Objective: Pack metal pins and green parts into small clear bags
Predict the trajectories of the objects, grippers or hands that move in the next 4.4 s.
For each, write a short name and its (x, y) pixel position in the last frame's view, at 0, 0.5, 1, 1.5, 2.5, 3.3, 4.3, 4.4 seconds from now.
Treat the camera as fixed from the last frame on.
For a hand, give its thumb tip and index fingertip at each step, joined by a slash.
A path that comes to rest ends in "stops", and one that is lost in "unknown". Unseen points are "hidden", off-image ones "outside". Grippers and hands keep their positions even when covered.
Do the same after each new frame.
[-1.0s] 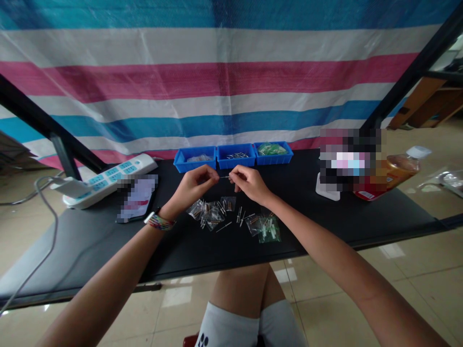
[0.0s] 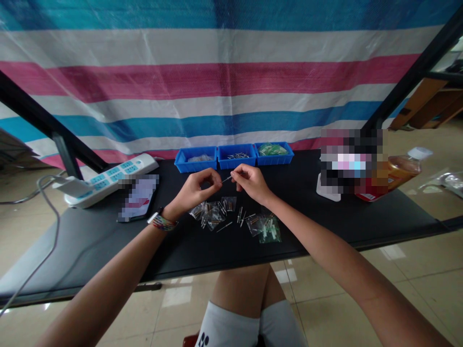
thin metal pin: (227, 179) (224, 178) (238, 162) hidden hidden hidden hidden hidden
small clear plastic bag: (229, 203) (229, 203) (229, 203) (230, 204) (222, 190) (222, 180) (201, 160) (200, 157)
left hand: (224, 184)/(220, 186) (221, 175)/(216, 185) (226, 197)/(228, 196) (226, 202)/(231, 199) (225, 183)/(222, 179) (222, 175)/(221, 186) (203, 162)/(200, 161) (198, 160)/(195, 160)
right hand: (229, 172)/(233, 178) (229, 179)/(233, 177) (242, 163)/(245, 164) (251, 161)/(246, 158) (236, 173)/(234, 173) (225, 183)/(226, 182) (218, 201)/(217, 197) (215, 213)/(213, 206)

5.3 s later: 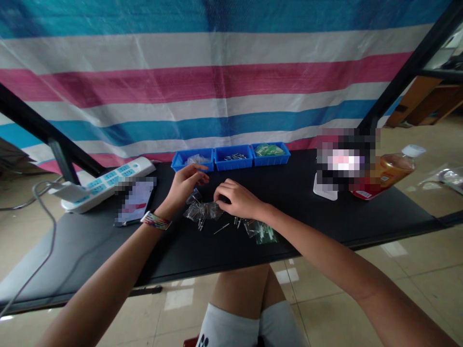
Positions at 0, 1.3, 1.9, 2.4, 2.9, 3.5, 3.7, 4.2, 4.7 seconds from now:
small clear plastic bag: (214, 210) (216, 186) (219, 184) (216, 177) (192, 165) hidden hidden hidden hidden
left hand: (206, 174)/(208, 170) (220, 183)/(216, 192) (217, 176)/(212, 190) (218, 178)/(216, 183) (196, 164)/(192, 164) (205, 173)/(206, 166) (215, 178)/(215, 181) (220, 185)/(218, 185) (218, 178)/(213, 190)
right hand: (218, 201)/(218, 205) (217, 188)/(218, 188) (217, 185)/(223, 182) (224, 183)/(219, 181) (227, 193)/(213, 203) (234, 186)/(230, 190) (229, 184)/(226, 182) (227, 186)/(226, 181) (225, 181)/(229, 180)

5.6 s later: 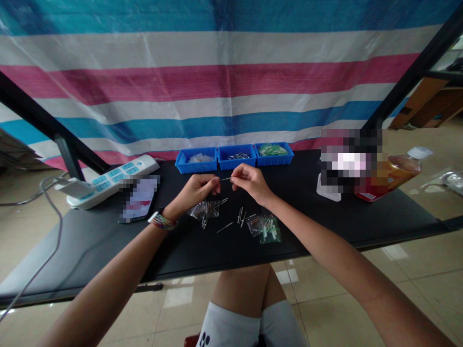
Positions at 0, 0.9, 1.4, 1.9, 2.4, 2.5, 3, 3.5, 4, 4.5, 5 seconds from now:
thin metal pin: hidden hidden (226, 189) (228, 181) (227, 178) (228, 177) (226, 177) (224, 178) (225, 177) stops
left hand: (222, 179)/(218, 193) (219, 181)/(220, 188) (222, 183)/(221, 186) (224, 181)/(221, 186) (225, 180)/(221, 188) (224, 180)/(221, 185) (221, 177)/(219, 187) (223, 181)/(220, 184) (221, 177)/(221, 187) (221, 177)/(219, 188) (223, 178)/(225, 188)
right hand: (229, 180)/(235, 178) (231, 190)/(227, 192) (234, 187)/(231, 188) (232, 179)/(233, 177) (230, 178)/(233, 178) (230, 175)/(233, 178) (230, 177)/(235, 176) (227, 174)/(232, 177) (229, 179)/(234, 177) (229, 178)/(233, 179) (232, 177)/(237, 177)

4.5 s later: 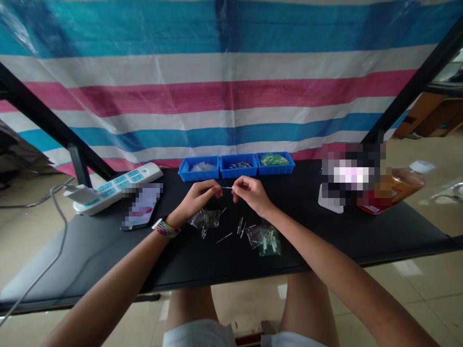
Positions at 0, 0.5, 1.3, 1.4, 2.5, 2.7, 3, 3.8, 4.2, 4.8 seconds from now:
thin metal pin: (224, 210) (224, 210) (224, 210) (223, 212) (227, 190) (229, 191) (230, 191) (236, 173) hidden hidden
right hand: (231, 188)/(235, 188) (234, 187)/(238, 187) (232, 200)/(226, 199) (231, 209)/(226, 210) (232, 192)/(235, 190) (233, 189)/(235, 185) (234, 186)/(237, 185) (242, 174)/(245, 175) (245, 177)/(239, 176) (221, 213)/(217, 212)

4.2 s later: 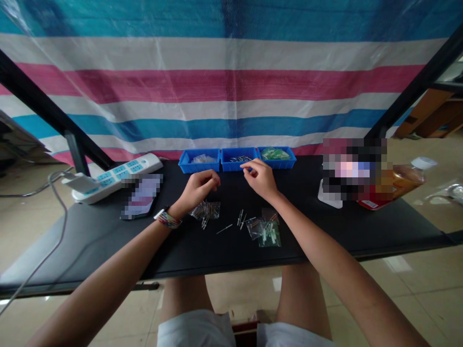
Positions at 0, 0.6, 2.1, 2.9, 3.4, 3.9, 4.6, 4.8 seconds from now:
small clear plastic bag: (213, 210) (212, 206) (226, 179) (228, 181) (216, 167) (205, 160) hidden hidden
small clear plastic bag: (198, 212) (198, 212) (198, 212) (198, 212) (198, 212) (197, 210) (208, 189) (223, 180)
left hand: (219, 180)/(218, 186) (217, 178)/(216, 185) (227, 182)/(223, 188) (229, 183)/(226, 182) (216, 169)/(211, 177) (197, 161)/(203, 160) (206, 168)/(209, 169) (219, 179)/(222, 175)
right hand: (246, 170)/(240, 170) (221, 205)/(218, 205) (229, 192)/(225, 170) (230, 179)/(230, 180) (228, 185)/(228, 180) (213, 220)/(200, 213) (216, 201)/(204, 195) (229, 183)/(224, 180)

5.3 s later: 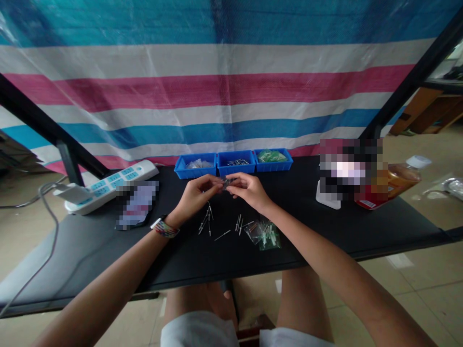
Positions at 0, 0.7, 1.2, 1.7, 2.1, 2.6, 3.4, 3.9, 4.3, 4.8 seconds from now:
small clear plastic bag: (225, 183) (229, 183) (225, 185) (199, 169) (197, 165) hidden hidden hidden hidden hidden
thin metal pin: hidden hidden hidden hidden hidden (217, 208) (224, 190) (224, 187) stops
left hand: (224, 187)/(223, 186) (222, 190)/(229, 184) (224, 188)/(223, 189) (203, 170)/(198, 169) (192, 171)/(190, 167) (200, 175)/(199, 173) (224, 190)/(221, 194) (220, 182)/(218, 197) (222, 188)/(217, 191) (221, 183)/(219, 196)
right hand: (225, 188)/(225, 180) (224, 191)/(229, 181) (225, 189)/(226, 187) (223, 205)/(215, 205) (225, 209)/(210, 215) (227, 204)/(222, 207) (226, 193)/(224, 187) (228, 189)/(231, 187) (228, 183)/(231, 189) (229, 186)/(234, 184)

